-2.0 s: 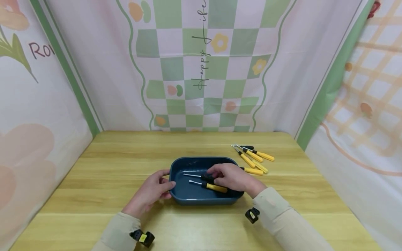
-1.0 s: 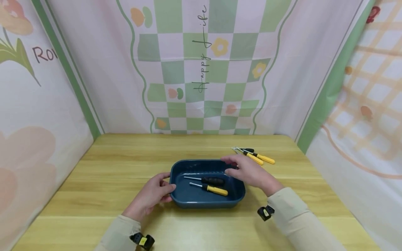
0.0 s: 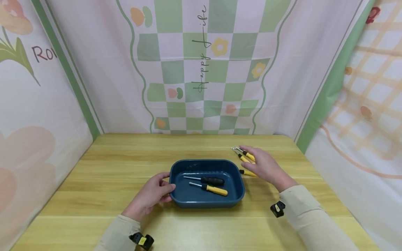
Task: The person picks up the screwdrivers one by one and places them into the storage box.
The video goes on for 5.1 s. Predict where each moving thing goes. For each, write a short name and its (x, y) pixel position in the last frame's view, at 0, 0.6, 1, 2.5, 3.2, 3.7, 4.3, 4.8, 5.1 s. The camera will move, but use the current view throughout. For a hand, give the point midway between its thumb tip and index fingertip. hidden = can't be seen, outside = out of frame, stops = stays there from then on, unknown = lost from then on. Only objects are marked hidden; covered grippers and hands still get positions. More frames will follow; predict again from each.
right hand: (249, 154) (252, 159) (251, 162) (252, 170) (253, 172) (252, 173) (252, 171) (253, 166) (254, 164)

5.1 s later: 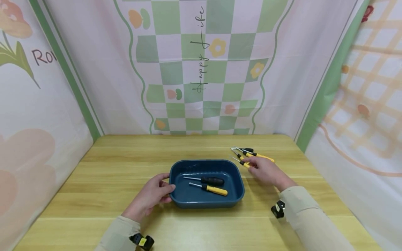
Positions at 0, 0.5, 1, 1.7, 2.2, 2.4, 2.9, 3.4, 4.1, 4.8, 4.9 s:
yellow and black flathead screwdriver: (246, 165) (244, 161) (240, 160) (229, 163) (224, 167) (223, 168) (218, 174) (213, 180) (208, 187) (208, 191) (208, 191)
right hand: (253, 164) (253, 161) (248, 159) (237, 162) (233, 166) (231, 168) (226, 174) (222, 178) (216, 184) (216, 188) (216, 189)

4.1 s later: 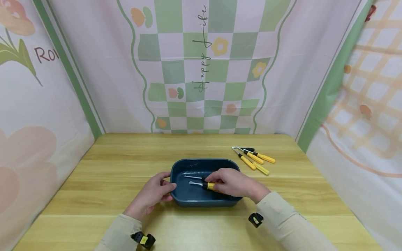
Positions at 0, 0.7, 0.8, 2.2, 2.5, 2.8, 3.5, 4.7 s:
yellow and black flathead screwdriver: (210, 186) (209, 190) (209, 190) (210, 194) (210, 198) stops
right hand: (217, 183) (217, 187) (217, 188) (217, 187) (218, 186) (218, 185) (222, 177) (235, 161)

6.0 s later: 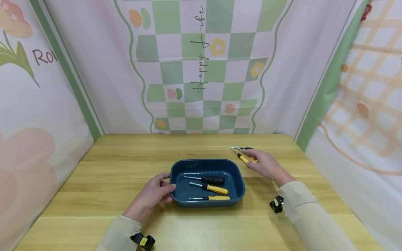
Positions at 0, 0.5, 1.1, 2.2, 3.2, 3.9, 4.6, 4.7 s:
right hand: (252, 157) (259, 159) (261, 160) (263, 165) (264, 166) (265, 165) (261, 158) (260, 158)

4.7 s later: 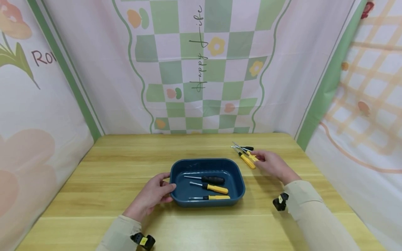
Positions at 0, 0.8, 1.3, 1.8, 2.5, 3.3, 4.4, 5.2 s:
long screwdriver with ribbed all-yellow handle: (251, 157) (240, 156) (231, 158) (223, 163) (216, 172) (213, 183) (212, 188) (212, 193)
right hand: (260, 157) (250, 157) (241, 160) (234, 164) (228, 173) (225, 183) stops

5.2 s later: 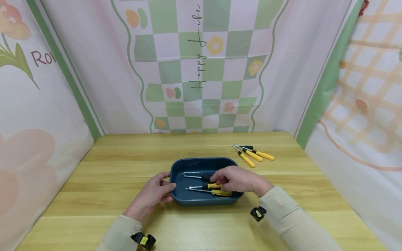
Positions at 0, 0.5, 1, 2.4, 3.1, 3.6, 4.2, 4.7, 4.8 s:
right hand: (224, 185) (224, 185) (223, 182) (227, 168) (234, 159) (239, 155) (245, 150) (249, 149) (250, 150)

